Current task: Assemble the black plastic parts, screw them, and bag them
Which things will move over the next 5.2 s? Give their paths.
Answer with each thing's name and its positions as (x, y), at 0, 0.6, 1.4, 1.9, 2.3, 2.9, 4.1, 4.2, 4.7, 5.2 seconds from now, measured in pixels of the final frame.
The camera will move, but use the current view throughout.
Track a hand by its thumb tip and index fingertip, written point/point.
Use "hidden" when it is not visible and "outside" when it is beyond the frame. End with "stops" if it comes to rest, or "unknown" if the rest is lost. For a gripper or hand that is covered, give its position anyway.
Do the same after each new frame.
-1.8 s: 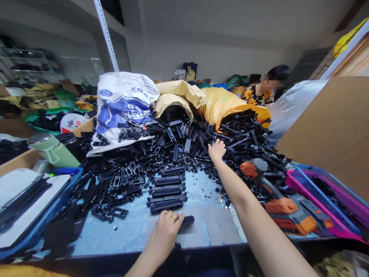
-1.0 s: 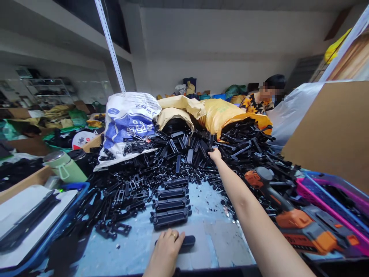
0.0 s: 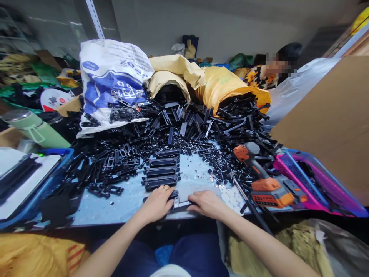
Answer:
black plastic bar with hinged leg: (161, 197) (159, 201) (175, 201) (172, 201) (172, 201) (174, 199) (184, 245) (183, 245) (155, 201) (158, 205)
black forked plastic arm: (189, 206) (185, 203) (198, 206) (198, 206) (198, 206) (198, 206) (193, 247) (190, 247) hidden hidden
left hand: (173, 200)/(177, 190) (177, 210)/(172, 198) (196, 168)/(196, 169) (151, 196)/(156, 199) (156, 199)/(161, 194) (158, 203)/(164, 196) (161, 251)/(180, 250) (159, 256)/(182, 236) (176, 178)/(170, 165) (179, 166)/(168, 158)
right hand: (189, 209)/(193, 203) (186, 206)/(191, 200) (219, 181)/(217, 181) (191, 197)/(190, 197) (192, 196)/(191, 200) (191, 196)/(190, 199) (182, 222)/(174, 222) (168, 216)/(163, 210) (238, 164)/(247, 157) (238, 161)/(242, 165)

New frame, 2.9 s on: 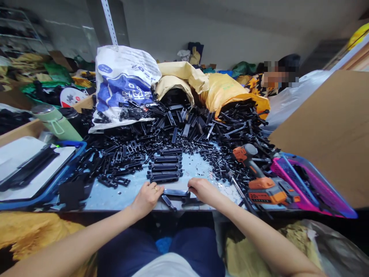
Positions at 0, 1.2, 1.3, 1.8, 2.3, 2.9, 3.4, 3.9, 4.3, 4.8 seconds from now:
orange and grey cordless drill: (259, 174) (259, 174) (259, 174) (260, 172) (256, 174) (191, 142) (172, 140) (171, 149) (168, 155) (164, 164)
black plastic bar with hinged leg: (176, 193) (185, 232) (183, 233) (158, 194) (160, 198) stops
black forked plastic arm: (197, 202) (192, 235) (190, 236) hidden hidden hidden hidden hidden hidden hidden
left hand: (162, 194)/(167, 189) (168, 225)/(183, 229) (167, 230)/(185, 218) (179, 174)/(174, 162) (181, 163)/(172, 156) (188, 172)/(181, 159) (189, 173)/(180, 159) (188, 177)/(178, 164) (186, 189)/(176, 171) (185, 189)/(177, 171)
right hand: (192, 190)/(191, 192) (184, 209)/(176, 212) (171, 207)/(166, 201) (236, 163)/(245, 158) (237, 162)/(240, 165) (184, 149)/(181, 148) (168, 147)/(170, 147) (168, 158)/(169, 158) unknown

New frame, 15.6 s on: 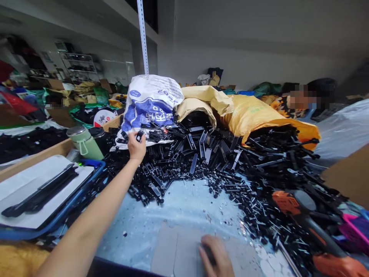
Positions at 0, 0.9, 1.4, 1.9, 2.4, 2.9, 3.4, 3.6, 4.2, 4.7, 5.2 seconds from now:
black slotted plastic leg: (139, 136) (173, 239) (173, 227) (174, 238) (172, 240) hidden hidden hidden (171, 261) stops
flat black plastic bar: (209, 255) (196, 222) (191, 235) (190, 245) (185, 244) (176, 232) (173, 233) (173, 238) (179, 239) (183, 236) (185, 237)
black forked plastic arm: hidden hidden hidden hidden hidden (245, 165) (212, 259) (209, 256) (214, 252) (219, 259) (219, 259)
left hand: (146, 136)/(141, 133) (173, 241)/(177, 231) (174, 230)/(177, 214) (175, 236)/(179, 219) (181, 241)/(195, 238) (169, 235)/(180, 227) (188, 240)/(195, 231) (197, 260)/(195, 233) (200, 228)/(200, 214) (183, 187)/(186, 184) (166, 230)/(168, 222)
right hand: (203, 244)/(200, 238) (197, 230)/(199, 224) (189, 223)/(183, 206) (183, 245)/(179, 219) (232, 170)/(232, 165) (241, 164)/(245, 160) (219, 272)/(221, 259) (209, 266)/(214, 256) (215, 263)/(220, 251) (219, 201)/(218, 196) (216, 215)/(212, 211)

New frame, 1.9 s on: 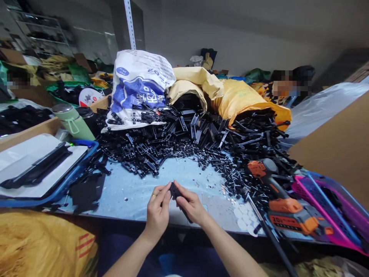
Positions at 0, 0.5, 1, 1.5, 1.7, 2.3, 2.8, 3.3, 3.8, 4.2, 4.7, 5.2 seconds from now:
black slotted plastic leg: (168, 192) (167, 199) hidden hidden hidden (167, 212) (167, 212) (167, 212) (166, 208) (166, 212) (173, 213) hidden
flat black plastic bar: (181, 202) (177, 205) (169, 199) (167, 198) (167, 201) (172, 202) (176, 199) (177, 200) (177, 197) (178, 199) (182, 199) (197, 224)
black forked plastic arm: hidden hidden (228, 143) (198, 211) (196, 209) (200, 206) (203, 210) (203, 210) (203, 210) (203, 210) (201, 207) (203, 228)
left hand: (169, 193)/(172, 182) (174, 200)/(185, 198) (164, 199)/(173, 193) (179, 200)/(185, 193) (186, 211)/(185, 194) (189, 191)/(190, 181) (175, 163)/(178, 161) (162, 194)/(163, 188) (163, 190)/(164, 191) (162, 199)/(169, 195) (184, 208)/(184, 196) (182, 221)/(199, 206)
right hand: (176, 199)/(172, 183) (217, 147)/(218, 144) (225, 142)/(229, 140) (203, 217)/(205, 209) (196, 214)/(200, 209) (200, 211)/(204, 205) (205, 171)/(205, 169) (202, 180)/(199, 179) (198, 196)/(195, 198) (194, 200)/(192, 203) (197, 211)/(201, 200) (186, 188)/(181, 184)

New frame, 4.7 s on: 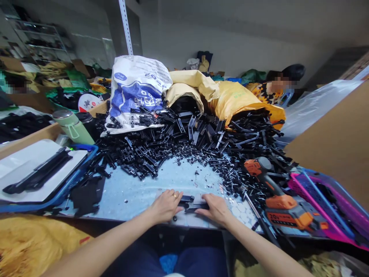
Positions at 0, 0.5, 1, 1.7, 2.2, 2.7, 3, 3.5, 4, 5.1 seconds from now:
flat black plastic bar: (180, 199) (194, 223) (173, 168) stops
black forked plastic arm: (199, 206) (200, 226) hidden hidden hidden hidden hidden hidden hidden hidden
black slotted plastic leg: hidden hidden hidden (166, 201) (172, 194) (171, 201) (169, 190) (171, 191) (176, 190) (167, 221)
flat black plastic bar: hidden hidden (208, 141) (183, 204) (184, 198) (183, 192) (186, 196) (186, 191) (187, 195) (173, 199)
left hand: (182, 207)/(182, 196) (178, 219)/(196, 205) (163, 162)/(162, 156) (161, 199)/(164, 196) (172, 194)/(173, 204) (179, 199)/(174, 190) (173, 189)/(175, 181) (175, 191)/(178, 181) (177, 188)/(182, 180) (184, 200)/(187, 195)
right hand: (195, 210)/(199, 200) (184, 188)/(179, 184) (204, 145)/(211, 144) (181, 221)/(179, 201) (182, 190)/(177, 182) (177, 195)/(178, 180) (184, 193)/(179, 181) (185, 193)/(181, 179) (184, 198)/(183, 181) (206, 175)/(206, 171)

